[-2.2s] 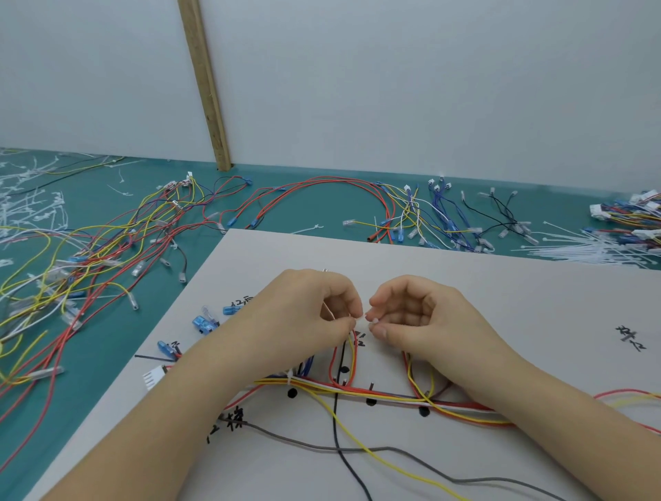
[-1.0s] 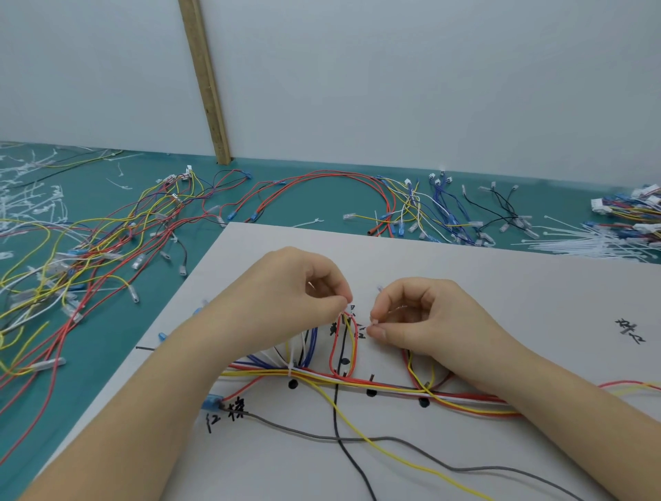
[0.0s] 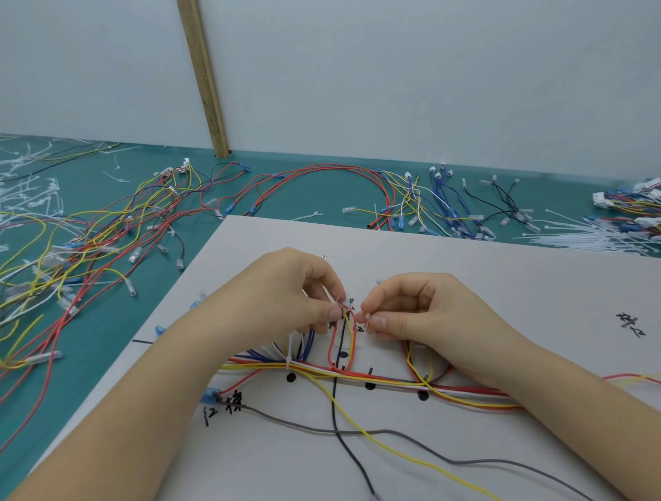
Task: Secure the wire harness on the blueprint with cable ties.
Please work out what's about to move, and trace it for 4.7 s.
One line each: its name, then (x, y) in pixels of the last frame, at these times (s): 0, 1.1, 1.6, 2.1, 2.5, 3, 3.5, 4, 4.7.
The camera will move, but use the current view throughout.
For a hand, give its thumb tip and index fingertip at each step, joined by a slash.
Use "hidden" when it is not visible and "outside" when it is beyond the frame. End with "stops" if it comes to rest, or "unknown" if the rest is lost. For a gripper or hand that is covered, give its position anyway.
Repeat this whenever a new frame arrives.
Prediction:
white cable tie: (349, 313) (358, 337) (357, 315) (362, 320) (363, 315) (363, 316) (362, 314) (364, 320) (355, 304)
left hand: (341, 307)/(343, 304) (330, 304)/(319, 299) (354, 316)/(362, 315) (350, 306)/(365, 317) (359, 309)/(370, 322) (361, 310)/(373, 320) (361, 314)/(362, 312) (361, 324)/(356, 328) (351, 318)/(335, 341)
right hand: (363, 323)/(361, 314) (373, 331)/(368, 340) (365, 324)/(357, 320) (367, 316)/(369, 302) (366, 321)/(366, 309) (365, 321)/(365, 314) (360, 313)/(370, 301) (371, 306)/(396, 298) (388, 283)/(351, 282)

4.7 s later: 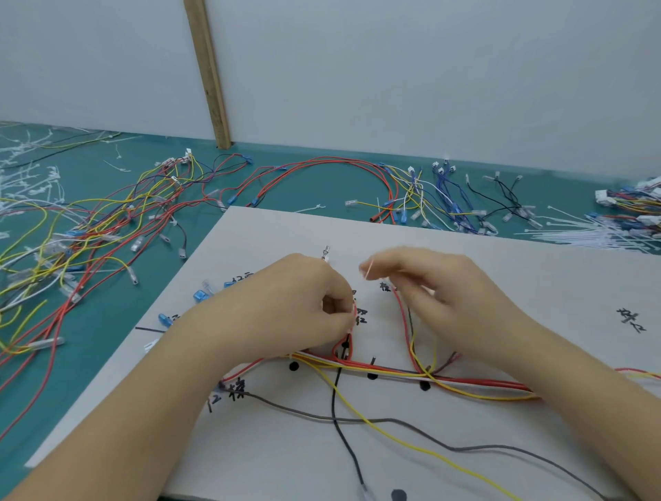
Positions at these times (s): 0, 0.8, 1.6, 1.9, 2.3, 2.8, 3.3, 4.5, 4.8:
white cable tie: (358, 294) (345, 312) (337, 301) (340, 308) (344, 304) (349, 291) (355, 303) (349, 332) (349, 332)
multicolored wire harness: (362, 368) (363, 369) (364, 368) (363, 368) (362, 368) (366, 367) (365, 369) (376, 369) (376, 369)
left hand: (354, 309)/(338, 331) (343, 315)/(325, 327) (346, 311)/(335, 324) (336, 299)/(326, 324) (337, 306)/(309, 315) (350, 304)/(327, 326) (360, 317)/(322, 322) (318, 201)/(334, 172) (315, 200)/(335, 176)
right hand: (391, 275)/(354, 273) (352, 302)/(337, 302) (352, 302)/(335, 296) (338, 324)/(334, 330) (343, 331)/(341, 344) (345, 326)/(348, 338) (350, 328)/(361, 339) (575, 234)/(557, 234) (585, 220)/(571, 222)

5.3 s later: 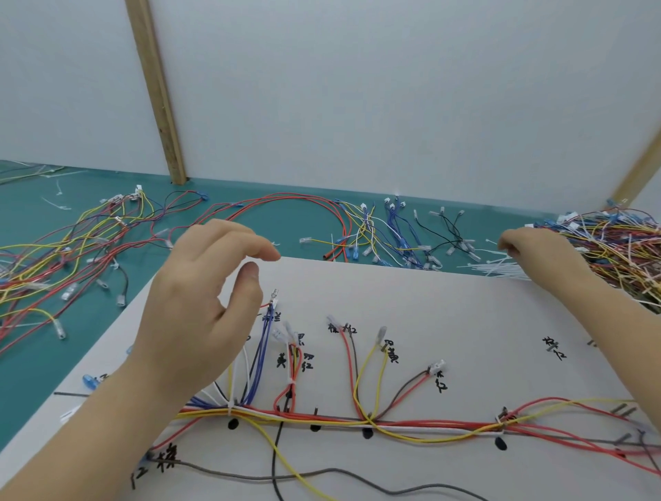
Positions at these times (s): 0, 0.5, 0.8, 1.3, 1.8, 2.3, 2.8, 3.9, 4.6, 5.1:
white cable tie: hidden (518, 225) (471, 206) (337, 380) (329, 390) (343, 395) (326, 405) (319, 395) (318, 410) (326, 410)
multicolored wire harness: (318, 419) (318, 419) (318, 419) (317, 423) (319, 421) (317, 422) (320, 425) (320, 431) (328, 434) (328, 434)
left hand: (246, 256)/(272, 253) (254, 259)/(278, 263) (265, 267)/(283, 267) (327, 413)/(326, 399) (309, 437)/(304, 433) (299, 429)/(298, 424) (308, 419)/(302, 428) (311, 387)/(322, 369) (324, 491)/(335, 488) (342, 435)/(334, 407)
right hand: (517, 244)/(504, 244) (520, 209)/(504, 205) (474, 195)/(469, 192) (324, 379)/(334, 374) (325, 391)/(311, 388) (344, 371)/(328, 372) (331, 381)/(312, 381) (323, 394)/(313, 374) (322, 378)/(312, 375) (317, 389)/(313, 374)

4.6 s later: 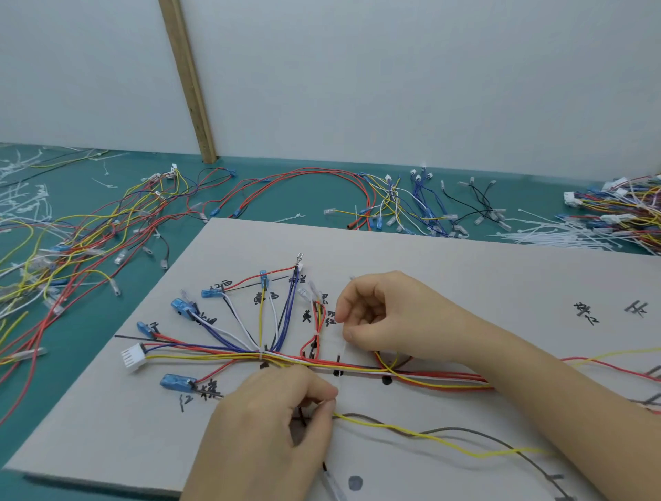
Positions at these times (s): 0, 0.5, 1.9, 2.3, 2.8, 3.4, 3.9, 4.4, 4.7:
white cable tie: (340, 356) (347, 355) (342, 345) (342, 348) (347, 339) (328, 323) (319, 340) (337, 348) (341, 341)
left hand: (345, 422)/(355, 419) (361, 372)/(354, 351) (353, 345)/(349, 356) (349, 332)/(359, 320) (345, 345)/(345, 362) (342, 337)/(346, 330) (353, 328)/(352, 313) (342, 331)/(345, 341) (346, 324)/(354, 304)
right hand: (344, 332)/(335, 326) (339, 341)/(335, 323) (342, 340)/(342, 316) (344, 334)/(356, 305) (352, 307)/(366, 303) (339, 316)/(341, 296) (327, 357)/(330, 366) (336, 359)/(338, 337) (333, 363)/(343, 338)

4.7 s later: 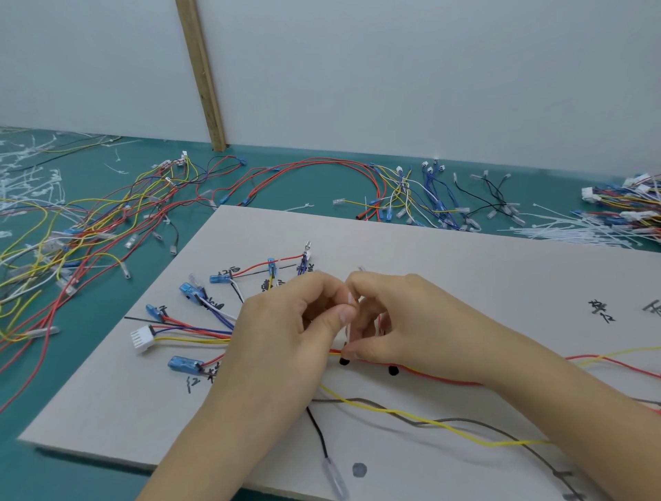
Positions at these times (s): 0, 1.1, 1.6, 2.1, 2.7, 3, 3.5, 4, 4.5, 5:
white cable tie: hidden hidden hidden hidden (554, 202) (501, 159) (403, 303) (394, 345) stops
multicolored wire harness: (346, 354) (245, 340) (362, 354) (362, 354) (362, 354) (361, 356) (387, 360) (370, 357) (371, 357) (386, 360)
left hand: (353, 311)/(363, 291) (360, 314)/(371, 305) (350, 310)/(368, 299) (350, 314)/(372, 314) (354, 319)/(375, 315) (384, 347)/(392, 338) (386, 358)/(400, 357) (388, 364)/(387, 362) (384, 354)/(380, 364) (384, 355)/(374, 367)
right hand: (339, 350)/(350, 325) (333, 343)/(321, 323) (477, 207)/(467, 212) (562, 224)/(548, 227) (572, 193)/(552, 199) (505, 150)/(476, 151) (393, 294)/(392, 307) (400, 322)/(381, 344) (400, 320)/(383, 315) (396, 321)/(394, 324)

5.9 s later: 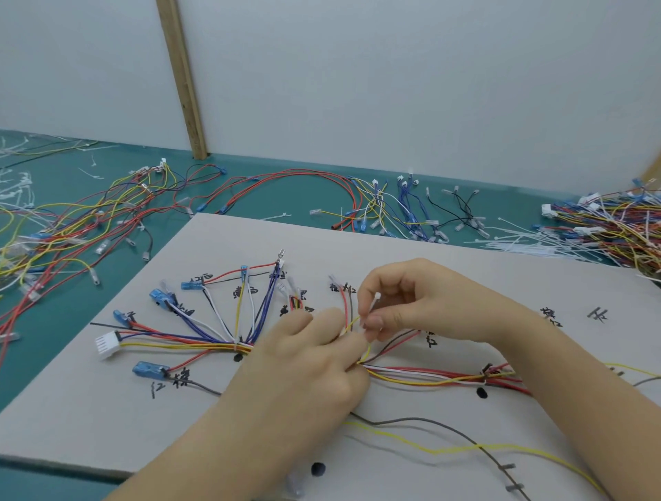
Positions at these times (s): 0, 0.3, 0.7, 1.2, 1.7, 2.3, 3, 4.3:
white cable tie: (369, 315) (371, 302) (370, 310) (369, 336) (361, 339) stops
left hand: (335, 362)/(330, 390) (353, 365)/(328, 389) (363, 359)/(339, 389) (378, 338)/(369, 362) (362, 333)/(365, 344) (359, 333)/(367, 348) (357, 340)/(368, 314) (358, 336)/(358, 357)
right hand: (363, 324)/(361, 316) (358, 316)/(363, 317) (356, 319)/(363, 324) (357, 344)/(349, 352) (357, 341)/(356, 346) (356, 345)/(356, 346) (358, 332)/(361, 332) (361, 302)/(364, 304)

